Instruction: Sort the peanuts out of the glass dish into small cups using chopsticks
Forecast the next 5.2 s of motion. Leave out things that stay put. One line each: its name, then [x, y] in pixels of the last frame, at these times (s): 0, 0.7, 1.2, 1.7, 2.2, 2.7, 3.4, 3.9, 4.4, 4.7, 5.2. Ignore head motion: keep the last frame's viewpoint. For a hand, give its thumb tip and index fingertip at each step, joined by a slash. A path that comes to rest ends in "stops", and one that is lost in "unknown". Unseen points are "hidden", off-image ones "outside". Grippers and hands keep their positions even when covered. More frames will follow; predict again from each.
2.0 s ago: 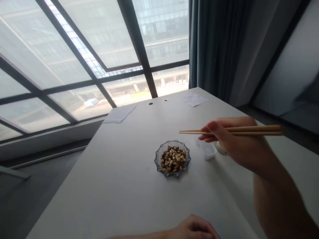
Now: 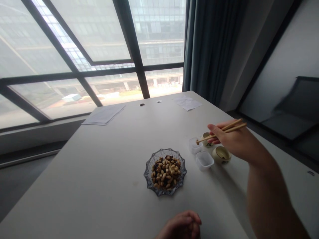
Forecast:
pair of wooden chopsticks: [223, 132] [227, 142] [242, 131] [239, 137] [228, 143] [226, 144] [191, 151] [184, 157] [180, 159] [185, 156] [180, 159]
peanut: [197, 142] [206, 155] [218, 141] [211, 145] [206, 155] [205, 156] hidden hidden hidden hidden hidden
right hand: [206, 127]/[209, 137] [208, 138]/[214, 149] [223, 124]/[227, 135] [218, 131]/[224, 144] [207, 139]/[214, 150] [206, 141]/[213, 152] [175, 151]/[179, 159] [169, 159]/[174, 168] [165, 158]/[181, 169] [170, 157]/[178, 168] [164, 159]/[177, 171]

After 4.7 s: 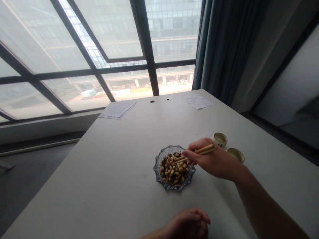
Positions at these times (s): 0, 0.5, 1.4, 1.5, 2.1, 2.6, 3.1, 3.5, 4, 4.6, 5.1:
pair of wooden chopsticks: [196, 153] [191, 156] [244, 125] [244, 125] [198, 151] [195, 154] [250, 139] [245, 140] [200, 155] [216, 148] [242, 141]
peanut: hidden hidden hidden hidden hidden hidden hidden hidden hidden [189, 160] [215, 155]
right hand: [180, 153]/[188, 164] [174, 155]/[186, 167] [228, 121]/[231, 125] [226, 120]/[228, 125] [184, 148]/[190, 159] [179, 148]/[187, 161] [227, 131]/[230, 143] [221, 133]/[225, 144] [180, 154]/[194, 167] [197, 142]/[202, 156] [220, 134]/[224, 144]

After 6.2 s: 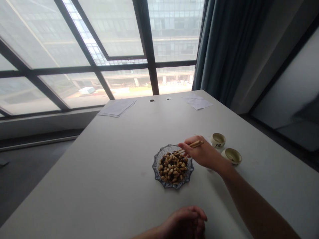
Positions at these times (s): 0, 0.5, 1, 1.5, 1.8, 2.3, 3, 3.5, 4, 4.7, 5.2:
pair of wooden chopsticks: [189, 148] [226, 135] [237, 130] [242, 125] [219, 136] [190, 149] [245, 141] [225, 141] [190, 152] [188, 152] [204, 144]
peanut: hidden [194, 140] [206, 138] hidden hidden hidden hidden hidden hidden hidden hidden
right hand: [178, 144]/[188, 155] [206, 129]/[208, 137] [221, 124]/[222, 130] [228, 119]/[230, 128] [201, 129]/[202, 137] [176, 143]/[183, 155] [223, 134]/[226, 145] [205, 136]/[208, 147] [178, 153]/[180, 158] [176, 153]/[181, 161] [189, 141]/[196, 152]

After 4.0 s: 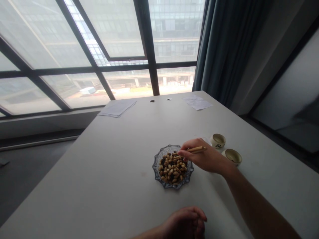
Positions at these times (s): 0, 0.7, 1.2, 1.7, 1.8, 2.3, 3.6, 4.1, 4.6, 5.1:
pair of wooden chopsticks: [190, 152] [188, 152] [204, 144] [240, 127] [240, 127] [219, 139] [241, 173] [269, 173] [215, 177] [270, 172]
peanut: hidden hidden [180, 150] [219, 136] hidden hidden hidden hidden hidden hidden
peanut: hidden hidden hidden hidden hidden hidden hidden hidden [183, 165] [211, 148]
right hand: [179, 153]/[181, 158] [176, 153]/[182, 161] [190, 141]/[196, 152] [227, 123]/[231, 129] [227, 123]/[230, 128] [202, 132]/[201, 137] [243, 164]/[229, 164] [270, 162]/[254, 163] [215, 170]/[205, 174] [273, 160]/[254, 163]

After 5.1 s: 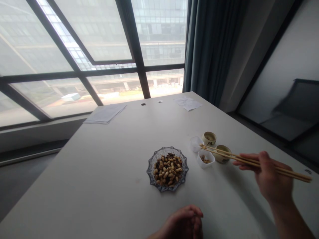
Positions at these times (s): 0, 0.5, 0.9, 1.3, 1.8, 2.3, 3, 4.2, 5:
pair of wooden chopsticks: [255, 163] [258, 163] [216, 172] [202, 185] [248, 171] [259, 168] [201, 175] [249, 163] [203, 173]
peanut: hidden hidden hidden [180, 161] [199, 145] hidden hidden hidden hidden
right hand: [257, 152]/[242, 157] [259, 151]/[244, 156] [218, 165]/[207, 168] [198, 180]/[190, 182] [245, 160]/[231, 159] [257, 153]/[242, 158] [200, 173]/[192, 176] [251, 153]/[237, 156] [203, 167]/[195, 170]

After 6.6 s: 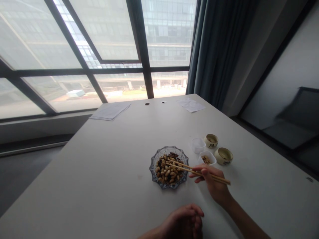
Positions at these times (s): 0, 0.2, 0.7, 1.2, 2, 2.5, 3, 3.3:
pair of wooden chopsticks: [198, 172] [197, 171] [195, 171] [200, 167] [243, 156] [214, 168] [201, 174] [204, 172]
right hand: [202, 168]/[193, 171] [201, 167]/[192, 170] [199, 166]/[191, 169] [206, 160]/[198, 163] [247, 149]/[237, 150] [222, 159]/[210, 164] [206, 167]/[197, 171] [210, 164]/[200, 169]

